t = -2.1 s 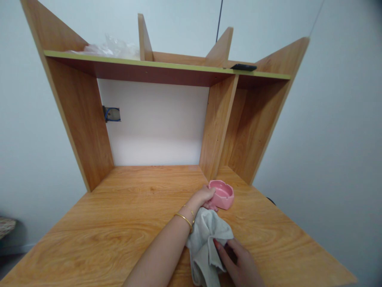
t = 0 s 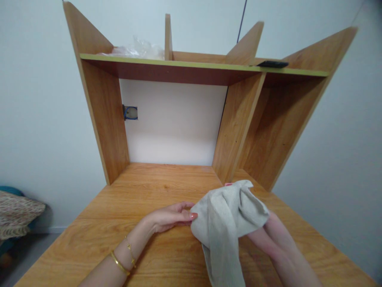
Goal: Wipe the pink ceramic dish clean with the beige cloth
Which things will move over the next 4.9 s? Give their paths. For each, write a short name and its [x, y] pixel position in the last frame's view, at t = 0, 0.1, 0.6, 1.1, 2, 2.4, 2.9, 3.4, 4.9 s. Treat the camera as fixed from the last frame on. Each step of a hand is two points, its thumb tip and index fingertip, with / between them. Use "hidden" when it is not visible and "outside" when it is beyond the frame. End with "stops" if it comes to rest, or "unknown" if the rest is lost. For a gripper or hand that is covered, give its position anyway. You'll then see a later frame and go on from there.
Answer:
beige cloth: [227, 222] [229, 225] [204, 226] [188, 226] [187, 209] [192, 217] [213, 205] [212, 192] [209, 223]
left hand: [196, 221]/[203, 212] [195, 216]/[202, 208] [181, 194]/[181, 180] [174, 178]/[172, 164] [172, 182]/[171, 167] [173, 173]/[174, 156] [168, 178]/[171, 169] [170, 183]/[170, 173] [203, 201]/[197, 197]
right hand: [243, 195]/[233, 187] [241, 193]/[233, 190] [225, 215]/[219, 215] [238, 224]/[217, 219] [218, 220]/[218, 204] [213, 227]/[216, 204] [251, 189]/[249, 178] [252, 183]/[249, 173] [229, 197]/[224, 189]

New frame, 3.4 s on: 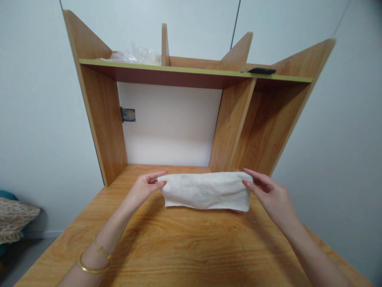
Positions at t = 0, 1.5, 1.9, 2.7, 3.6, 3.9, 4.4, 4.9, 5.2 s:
beige cloth: [207, 191] [203, 219] [215, 231] [256, 238] stops
left hand: [167, 183]/[167, 173] [199, 200]/[193, 196] [201, 198]/[200, 198] [240, 244]/[241, 222] [185, 200]/[185, 192] [166, 201]/[167, 193] [166, 205]/[168, 196] stops
right hand: [244, 182]/[242, 172] [222, 195]/[218, 188] [235, 223]/[223, 219] [264, 223]/[264, 221] [224, 205]/[225, 195] [176, 210]/[177, 196] [174, 210]/[176, 198] unknown

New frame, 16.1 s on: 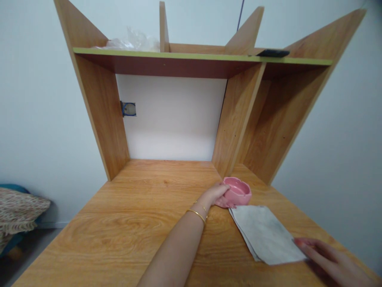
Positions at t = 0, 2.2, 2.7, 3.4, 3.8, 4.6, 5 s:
pink ceramic dish: [236, 192] hidden [130, 182] stops
beige cloth: [264, 234] [261, 232] [195, 225] [110, 215] [117, 216] [112, 217] [112, 217]

